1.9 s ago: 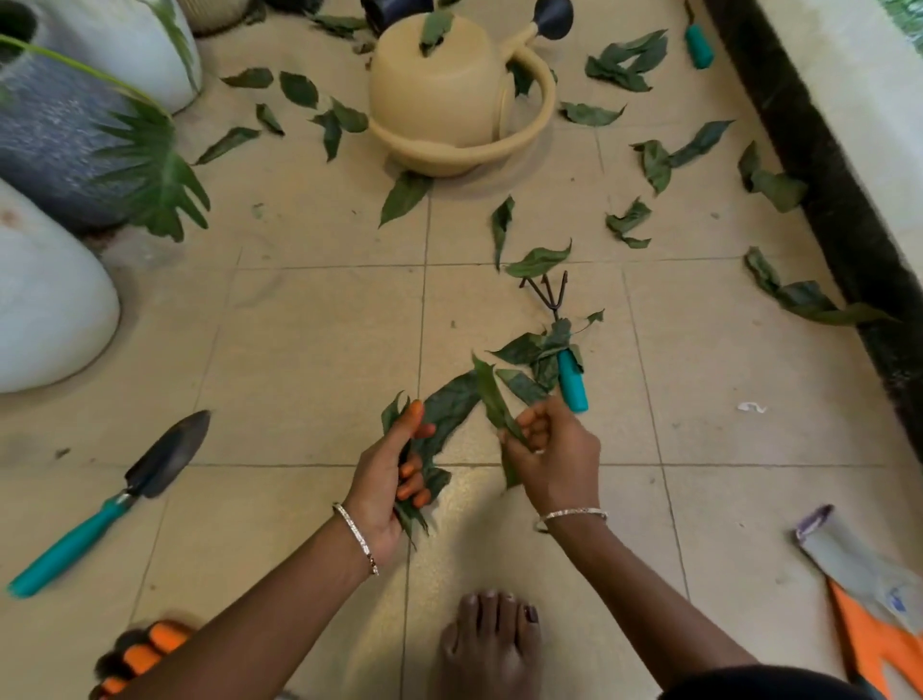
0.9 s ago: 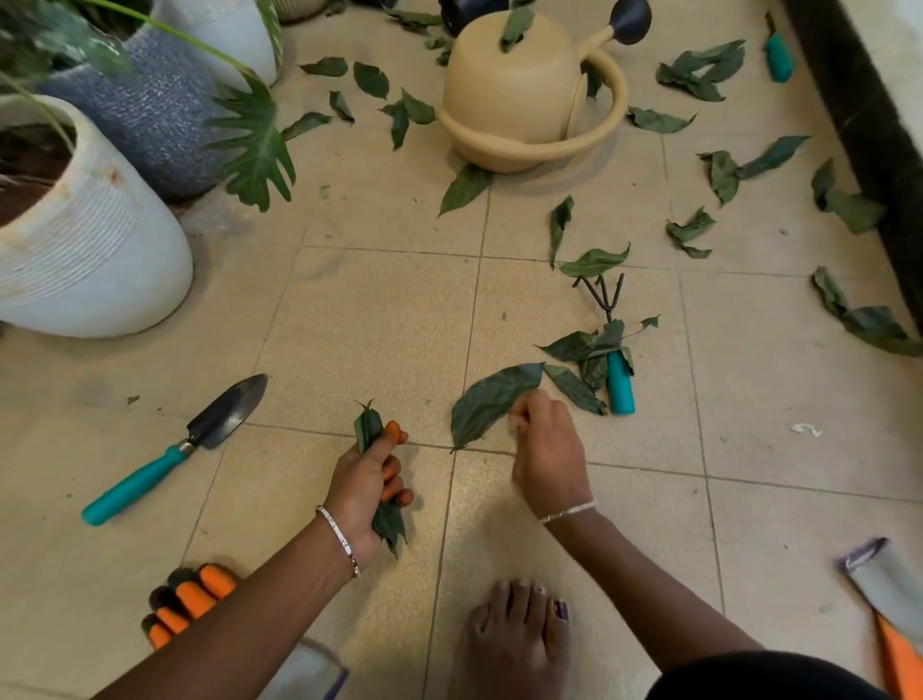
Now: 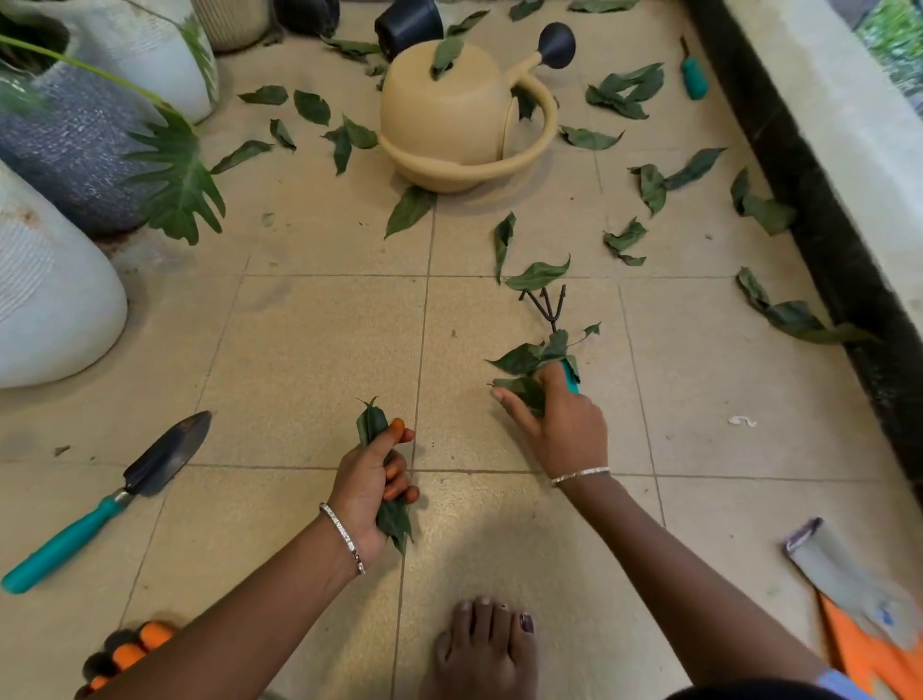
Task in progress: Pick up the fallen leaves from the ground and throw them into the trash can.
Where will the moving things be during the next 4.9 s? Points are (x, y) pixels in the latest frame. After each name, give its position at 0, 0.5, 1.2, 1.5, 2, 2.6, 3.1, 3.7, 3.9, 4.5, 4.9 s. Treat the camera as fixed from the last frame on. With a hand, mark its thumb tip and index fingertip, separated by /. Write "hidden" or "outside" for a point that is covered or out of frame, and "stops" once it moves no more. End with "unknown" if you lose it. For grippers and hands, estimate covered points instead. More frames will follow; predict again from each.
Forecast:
bunch of green leaves: (384, 473) (406, 458) (479, 415) (523, 368) (403, 95) hidden hidden hidden hidden hidden hidden
handful of crumpled green leaves: (525, 391) (498, 442) (618, 413) (683, 364) (786, 120) hidden hidden hidden hidden hidden hidden
left hand: (490, 567)/(502, 585) (433, 418)/(427, 431) (504, 374)/(511, 389) (534, 314)/(541, 339) (418, 1)/(399, 11) unknown
right hand: (495, 394)/(532, 384) (507, 449)/(510, 426) (607, 388)/(593, 404) (663, 324)/(676, 362) (741, 33)/(798, 47) unknown

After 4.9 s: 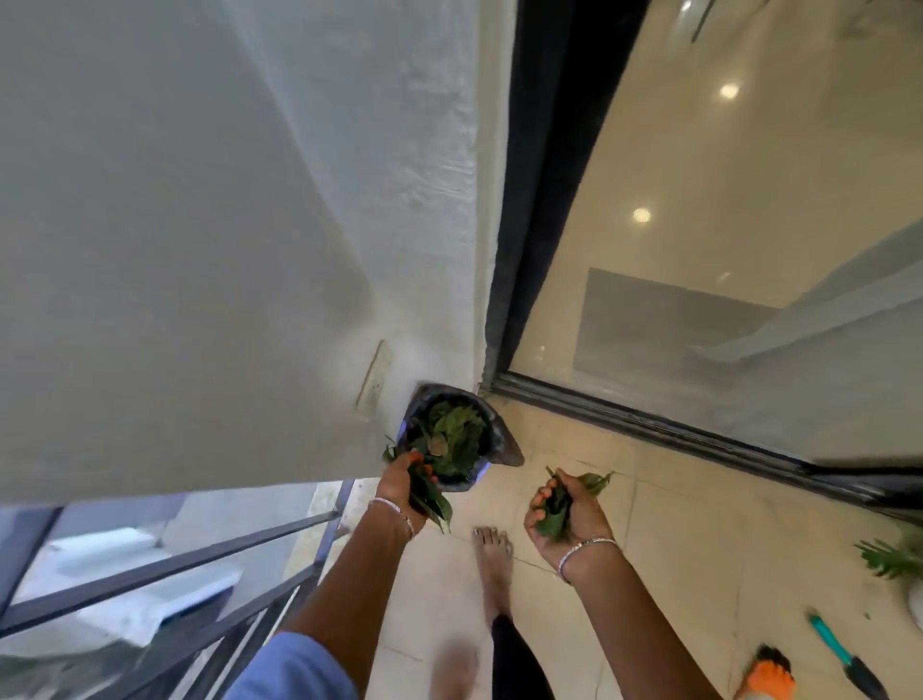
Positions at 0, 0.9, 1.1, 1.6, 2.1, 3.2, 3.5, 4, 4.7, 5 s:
handful of crumpled green leaves: (562, 502) (455, 443) hidden hidden hidden hidden hidden hidden hidden hidden
left hand: (422, 456)/(421, 462) (408, 462)/(415, 459) (409, 462)/(416, 460) (452, 488)/(459, 483) (674, 665)/(702, 667) unknown
right hand: (550, 471)/(552, 486) (448, 427)/(464, 434) (447, 430)/(460, 432) (551, 482)/(540, 473) outside unknown

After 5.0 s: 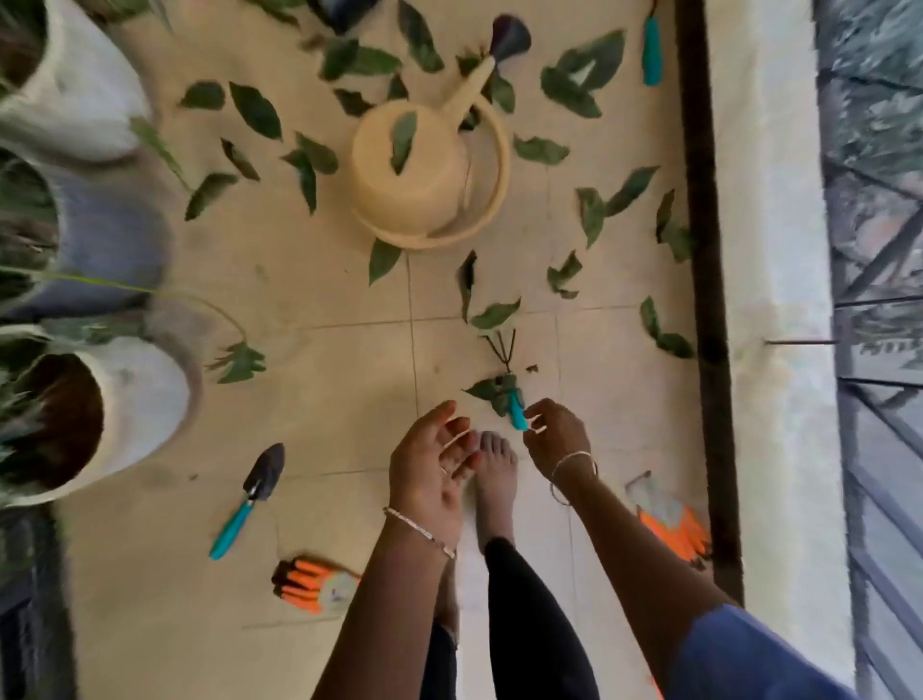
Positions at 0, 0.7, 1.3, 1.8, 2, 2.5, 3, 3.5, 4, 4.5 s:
bunch of dark green leaves: (493, 391) (496, 388) (595, 280) (535, 273) (547, 278) (524, 276) (455, 261) (460, 259) (474, 251) (437, 264)
left hand: (453, 414)/(460, 412) (479, 254)/(487, 250) (530, 241)/(543, 259) (519, 251)/(534, 249) (537, 238)/(546, 257) (534, 263)/(540, 268) (467, 242)/(475, 247) (478, 240)/(472, 227) (483, 207)/(490, 218) (456, 225)/(449, 236)
right hand: (529, 434)/(526, 418) (496, 389)/(491, 374) (575, 276)/(585, 272) (531, 283)/(539, 249) (553, 267)/(561, 234) (528, 289)/(578, 226) (502, 313)/(501, 293) (533, 259)/(545, 255) (488, 261)/(491, 251) (460, 300)/(458, 277)

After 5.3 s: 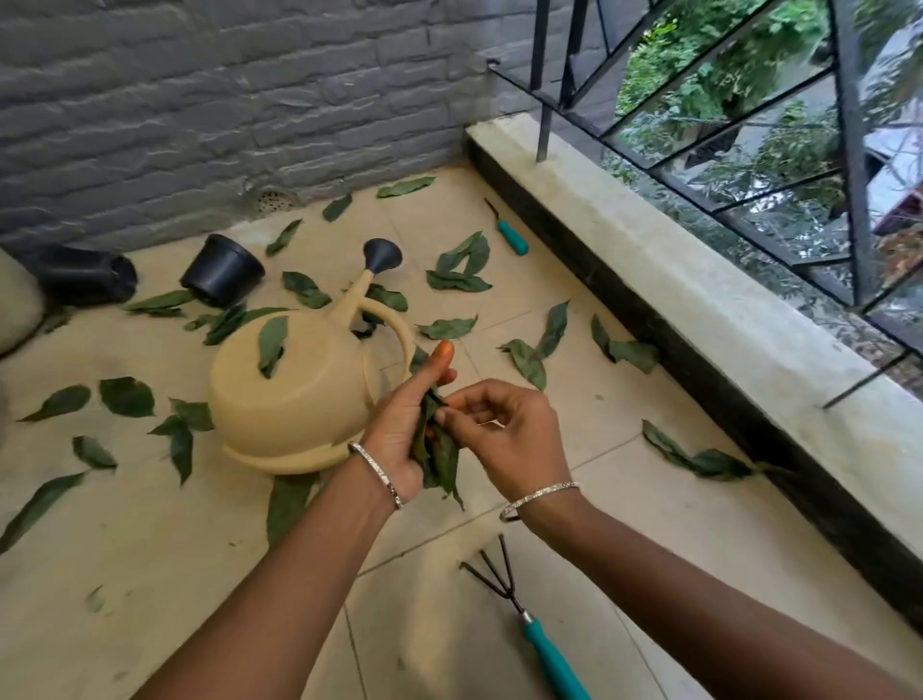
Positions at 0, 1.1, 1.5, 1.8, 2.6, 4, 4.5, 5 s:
bunch of dark green leaves: (434, 437) (439, 462) (529, 449) (538, 457) (544, 460) (352, 469) (187, 493) (115, 524)
handful of curled green leaves: (707, 460) (707, 460) (707, 460) (707, 460) (706, 470) (523, 357) (489, 401) (410, 443)
left hand: (462, 349)/(468, 376) (437, 348)/(452, 394) (552, 347)/(561, 390) (558, 366)/(561, 403) (563, 366)/(572, 399) (351, 374)/(372, 402) (158, 402)/(187, 425) (59, 433)/(103, 453)
right hand: (443, 415)/(446, 405) (558, 432)/(563, 436) (525, 413)/(543, 403) (557, 429)/(541, 410) (716, 475)/(713, 470) (508, 374)/(521, 343) (472, 387)/(484, 394) (290, 560)/(275, 499)

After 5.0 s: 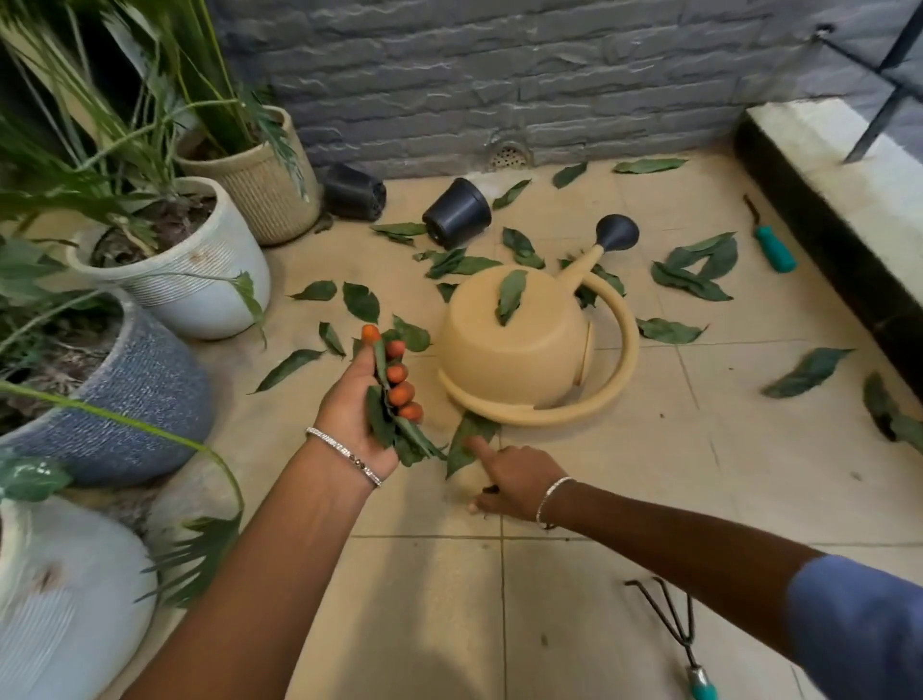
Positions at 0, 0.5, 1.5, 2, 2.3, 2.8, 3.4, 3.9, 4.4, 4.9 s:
bunch of dark green leaves: (394, 411) (400, 426) (633, 356) hidden hidden hidden hidden hidden hidden hidden
handful of curled green leaves: (603, 434) (506, 444) (854, 394) hidden hidden hidden hidden hidden hidden hidden
left hand: (375, 321)/(402, 349) (398, 333)/(418, 362) (620, 264)/(645, 292) unknown
right hand: (470, 496)/(469, 436) (490, 472)/(497, 446) (828, 336)/(825, 349) unknown

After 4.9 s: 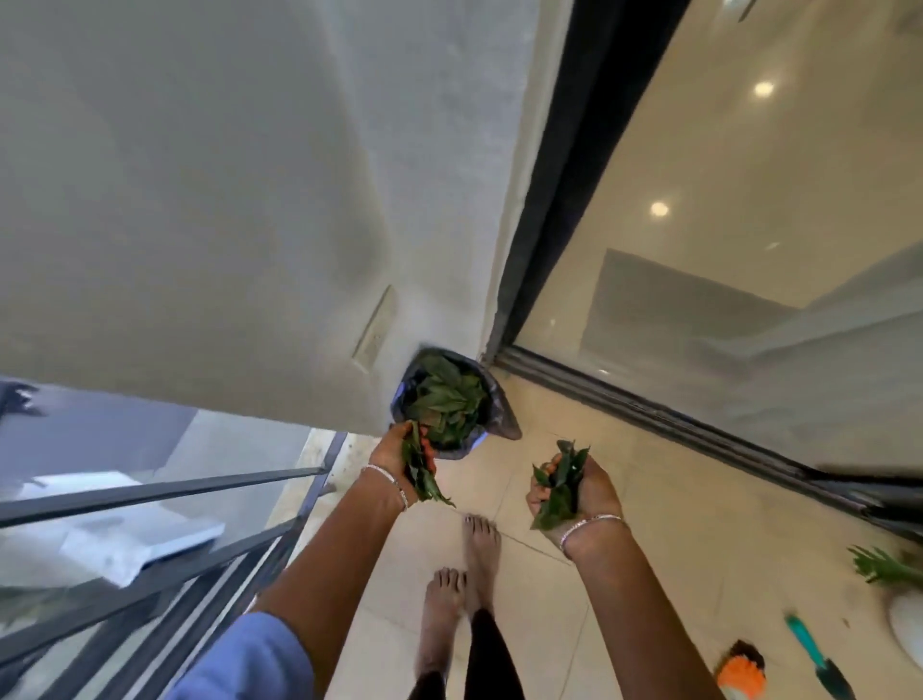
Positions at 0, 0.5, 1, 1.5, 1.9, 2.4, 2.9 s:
bunch of dark green leaves: (420, 465) (431, 402) hidden hidden hidden hidden hidden
handful of curled green leaves: (558, 485) (501, 443) (454, 391) hidden hidden hidden hidden
left hand: (411, 428)/(418, 436) (414, 378)/(425, 385) (396, 429)/(408, 423) (417, 437)/(428, 433) (486, 468)/(502, 467) (752, 675)/outside unknown
right hand: (561, 453)/(561, 463) (505, 419)/(494, 422) (465, 363)/(461, 377) (518, 421)/(509, 417) (601, 483)/(591, 475) outside unknown

